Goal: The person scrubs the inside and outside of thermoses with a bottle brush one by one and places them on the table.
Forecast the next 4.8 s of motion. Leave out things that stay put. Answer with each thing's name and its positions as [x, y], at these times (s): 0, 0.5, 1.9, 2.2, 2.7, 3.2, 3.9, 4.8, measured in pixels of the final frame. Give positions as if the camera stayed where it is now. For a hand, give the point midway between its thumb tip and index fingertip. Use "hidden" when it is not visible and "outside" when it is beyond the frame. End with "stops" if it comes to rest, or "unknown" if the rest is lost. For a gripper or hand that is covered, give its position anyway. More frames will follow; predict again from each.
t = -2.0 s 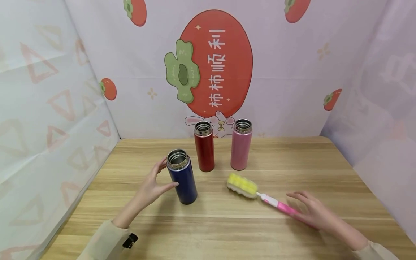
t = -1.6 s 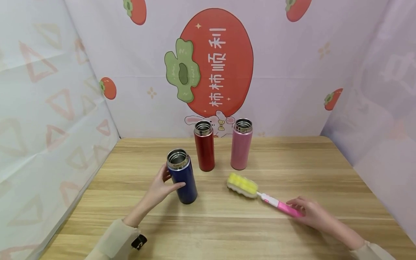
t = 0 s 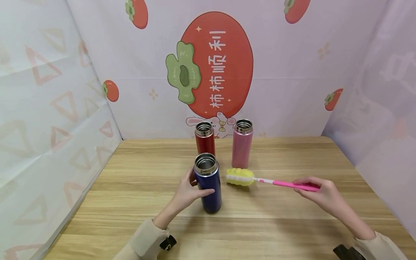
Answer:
blue thermos: [209, 185] [221, 187] [228, 189] stops
pink-handled bottle brush with yellow sponge: [270, 182] [265, 171] [280, 145] [288, 135] [300, 118] [289, 117] [264, 111] [228, 118]
left hand: [208, 177] [221, 181] [229, 183] stops
right hand: [299, 189] [292, 171] [317, 130] [330, 116] [349, 90] [335, 82] [290, 63] [224, 74]

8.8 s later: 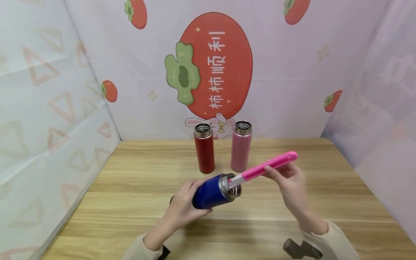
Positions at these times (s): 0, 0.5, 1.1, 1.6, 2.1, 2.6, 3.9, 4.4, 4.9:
blue thermos: [207, 195] [204, 201] [201, 200] [198, 199] [208, 199] [207, 196] [201, 200] stops
pink-handled bottle brush with yellow sponge: [239, 179] [255, 180] [264, 175] [256, 175] [247, 178] [238, 181] [269, 170] [261, 174] [251, 178]
right hand: [268, 167] [286, 166] [297, 162] [288, 161] unknown

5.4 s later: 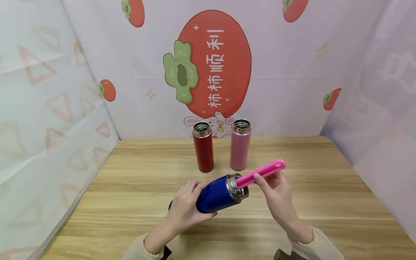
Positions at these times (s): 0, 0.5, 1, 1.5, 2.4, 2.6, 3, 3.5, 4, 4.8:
blue thermos: [209, 196] [207, 197] [205, 198] [201, 199] [200, 201] [200, 201] [204, 200] stops
pink-handled bottle brush with yellow sponge: [239, 183] [241, 181] [254, 176] [269, 172] [263, 175] [260, 176] [243, 183] [237, 187] [238, 186] [254, 178]
right hand: [257, 174] [270, 167] [287, 161] [304, 158] [298, 160] [293, 161] [274, 171] [258, 180] [267, 176] [287, 164]

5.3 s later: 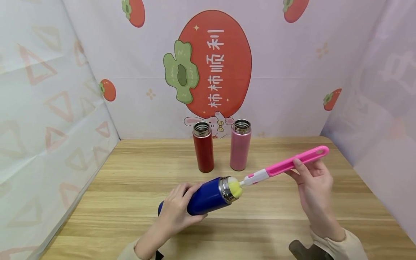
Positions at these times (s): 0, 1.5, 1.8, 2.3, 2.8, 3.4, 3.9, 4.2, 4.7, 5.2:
blue thermos: [199, 199] [189, 199] [186, 199] [188, 199] [191, 200] [192, 199] [191, 197] [189, 195] stops
pink-handled bottle brush with yellow sponge: [265, 173] [291, 167] [299, 166] [287, 164] [281, 156] [278, 152] [279, 156] [281, 162] [282, 167] [282, 166]
left hand: [205, 201] [195, 202] [191, 200] [192, 199] [195, 201] [198, 201] [197, 197] [195, 195] [193, 194] [190, 195]
right hand: [299, 158] [329, 155] [337, 154] [324, 151] [317, 143] [315, 139] [316, 141] [317, 144] stops

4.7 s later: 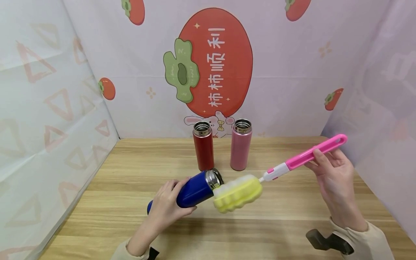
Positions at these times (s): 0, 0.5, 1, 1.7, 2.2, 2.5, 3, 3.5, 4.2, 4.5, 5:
blue thermos: [187, 194] [186, 194] [187, 197] [192, 198] [194, 200] [198, 201] [202, 202] [203, 198] [204, 186] [204, 183] [206, 187]
pink-handled bottle brush with yellow sponge: [283, 168] [283, 167] [281, 161] [285, 164] [280, 167] [276, 160] [270, 144] [264, 143] [257, 168] [255, 179] [261, 159]
left hand: [193, 194] [190, 196] [191, 198] [192, 189] [191, 183] [193, 182] [198, 181] [196, 177] [193, 166] [192, 163] [195, 166]
right hand: [319, 149] [317, 148] [315, 144] [316, 146] [309, 147] [304, 140] [300, 128] [292, 125] [281, 144] [276, 152] [288, 138]

